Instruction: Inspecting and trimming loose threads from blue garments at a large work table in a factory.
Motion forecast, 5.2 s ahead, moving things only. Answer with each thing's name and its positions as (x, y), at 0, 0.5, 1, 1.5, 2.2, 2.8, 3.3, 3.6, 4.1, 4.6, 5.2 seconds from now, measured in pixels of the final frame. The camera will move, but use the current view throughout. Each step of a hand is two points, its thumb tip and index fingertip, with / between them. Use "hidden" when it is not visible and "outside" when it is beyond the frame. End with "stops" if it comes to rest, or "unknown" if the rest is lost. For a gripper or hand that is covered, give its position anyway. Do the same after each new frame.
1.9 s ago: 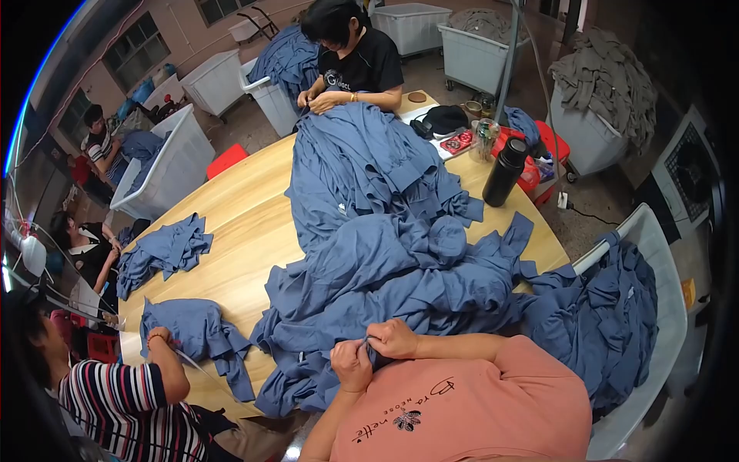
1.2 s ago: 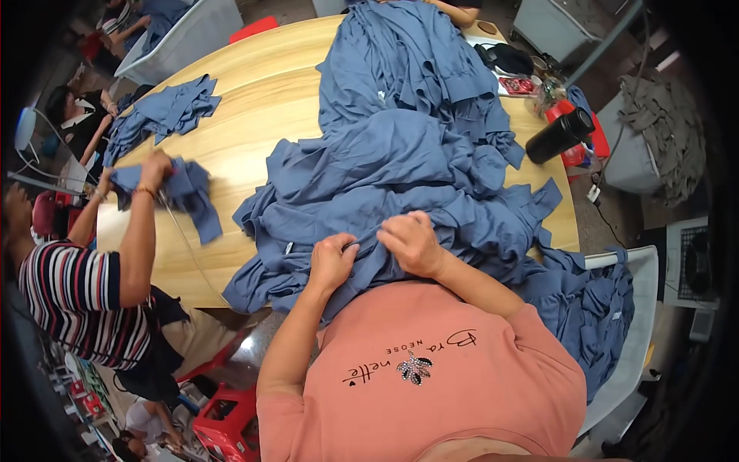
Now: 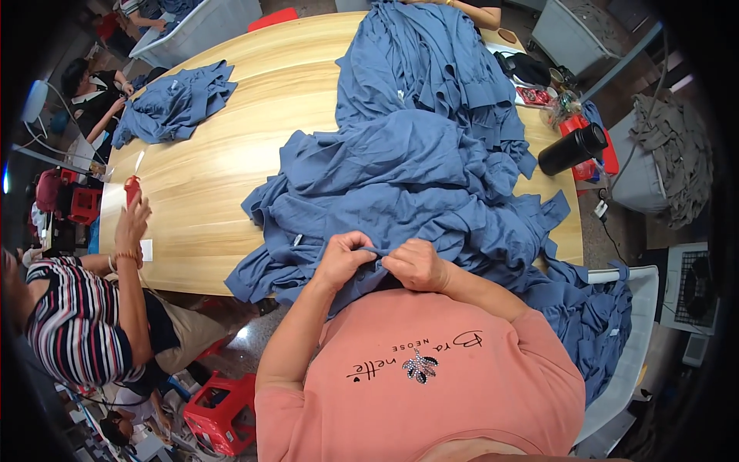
blue polo shirt: (410, 234) (416, 233) (435, 234) (428, 225) (424, 229) (417, 226) (408, 227) (413, 231) (419, 227) stops
left hand: (373, 255)/(373, 253) (375, 254)/(373, 253) (366, 252)/(369, 253) (365, 257)/(368, 254) (369, 255)/(372, 252) (355, 244)/(352, 238) (352, 256)/(351, 254) (362, 256)/(360, 257) stops
right hand: (393, 268)/(388, 263) (385, 277)/(383, 273) (379, 266)/(377, 258) (374, 260)/(373, 251) (383, 257)/(382, 253) (399, 237)/(388, 227) (374, 264)/(369, 261) (376, 277)/(372, 273) (375, 269)/(375, 265) (375, 257)/(368, 253) (374, 256)/(371, 254)

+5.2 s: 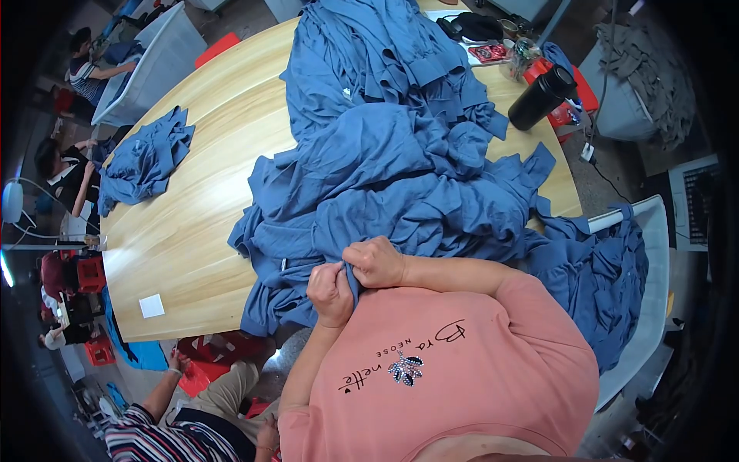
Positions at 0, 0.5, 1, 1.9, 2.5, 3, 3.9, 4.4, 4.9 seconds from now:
blue polo shirt: (398, 225) (413, 195) (442, 181) hidden hidden hidden hidden (430, 224) (603, 234)
left hand: (342, 270)/(341, 266) (325, 216)/(331, 194) (351, 291)/(337, 279) (306, 273)/(295, 265) (361, 298)/(364, 291) (308, 277)/(297, 268) (377, 204)/(380, 175) (436, 217)/(435, 206) (659, 321)/(666, 300)
right hand: (357, 263)/(354, 262) (397, 287)/(375, 256) (483, 183)/(467, 172) unknown

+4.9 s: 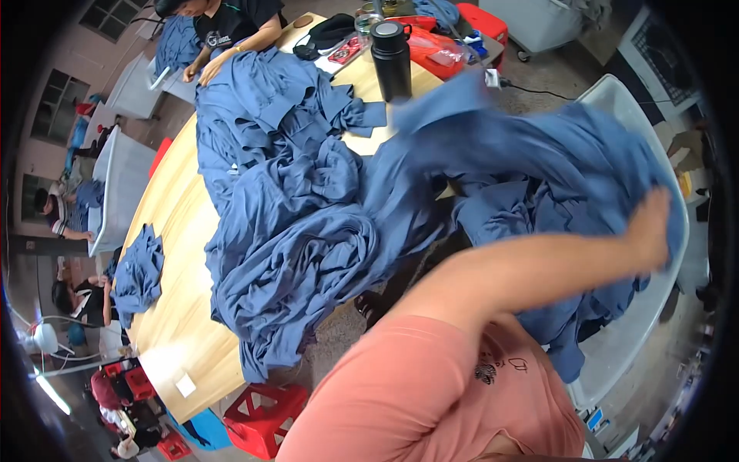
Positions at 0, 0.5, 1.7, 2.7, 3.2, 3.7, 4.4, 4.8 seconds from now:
blue polo shirt: (543, 156) (551, 227) stops
blue polo shirt: hidden hidden hidden hidden hidden (314, 236) (322, 219) (333, 222)
bundle of blue shirts: (294, 237) (306, 243) (285, 255) (290, 243) (272, 257) (290, 264) (270, 268) (270, 268)
left hand: (653, 227)/(653, 193) (318, 240)/(315, 211) (340, 284)/(295, 247) (369, 224)/(359, 202) (234, 279)/(213, 270) (284, 346)/(282, 344) (270, 249)/(261, 230) (309, 226)/(319, 222)
right hand: (447, 306)/(443, 300) (432, 290)/(430, 281) (340, 234)/(325, 219) (411, 261)/(405, 238) (308, 219)/(292, 188) (383, 226)/(378, 218) (349, 234)/(353, 218) (358, 265)/(353, 263)

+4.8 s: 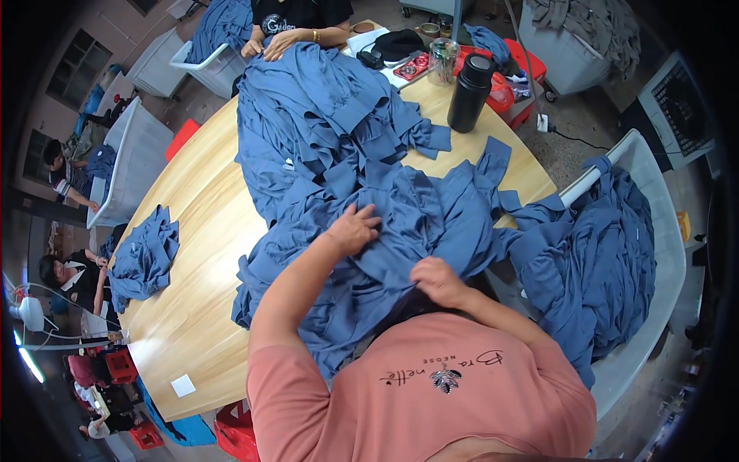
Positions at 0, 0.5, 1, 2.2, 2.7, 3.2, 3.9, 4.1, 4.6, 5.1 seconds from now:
blue polo shirt: (393, 237) (397, 223) (360, 229) (364, 255) (369, 248) (398, 241) (405, 242) (398, 243) (393, 247) (389, 250)
left hand: (365, 237)/(374, 235) (413, 114)/(417, 108) (96, 195)/(80, 157) (299, 308)/(292, 301) (295, 282)/(298, 275) (334, 315)/(335, 310) (343, 318)/(342, 314) (339, 321)/(339, 315) (340, 319)/(340, 312) (333, 311)/(334, 308)
right hand: (420, 283)/(417, 281) (378, 277)/(390, 233) (429, 201)/(410, 191) (327, 295)/(323, 296) (316, 298)/(310, 296) (344, 325)/(344, 321) (351, 332)/(348, 329) (351, 329)/(348, 327) (348, 316)/(342, 315) (345, 303)/(351, 299)

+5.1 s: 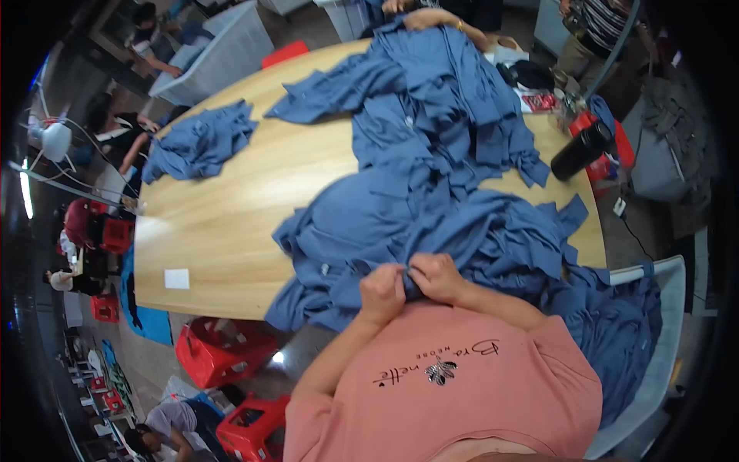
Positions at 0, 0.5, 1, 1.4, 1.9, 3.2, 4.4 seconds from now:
blue polo shirt: (473, 243) (474, 240) (467, 243) (466, 243) (468, 237) (499, 239) (482, 238)
left hand: (397, 272)/(401, 270) (391, 266)/(389, 263) (396, 271)/(395, 269) (401, 270)/(397, 271) (404, 273)/(401, 270) (379, 275)/(382, 271) (388, 261)/(390, 258)
right hand: (411, 270)/(418, 270) (427, 256)/(421, 246) (414, 278)/(411, 275) (417, 281)/(416, 279) (416, 283)/(411, 279) (393, 277)/(386, 270) (405, 260)/(411, 260)

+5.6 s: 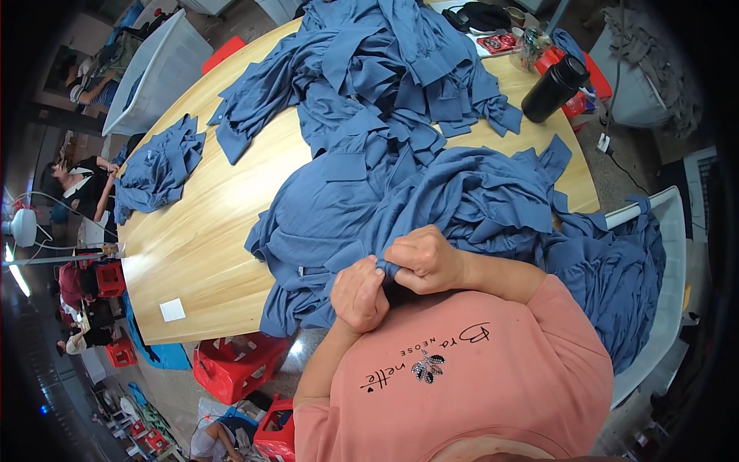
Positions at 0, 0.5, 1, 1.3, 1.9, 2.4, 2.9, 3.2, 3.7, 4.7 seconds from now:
left hand: (373, 271)/(379, 272) (351, 246)/(352, 240) (356, 244)/(354, 240) (363, 247)/(361, 243) (369, 257)/(367, 251) (379, 259)/(380, 253) (376, 258)/(378, 255) (378, 261)/(378, 258) (380, 263)/(380, 260) (376, 256)/(376, 256)
right hand: (396, 269)/(395, 263) (398, 224)/(405, 224) (382, 253)/(377, 249) (383, 265)/(380, 264) (394, 258)/(388, 258) (395, 260)/(390, 257) stops

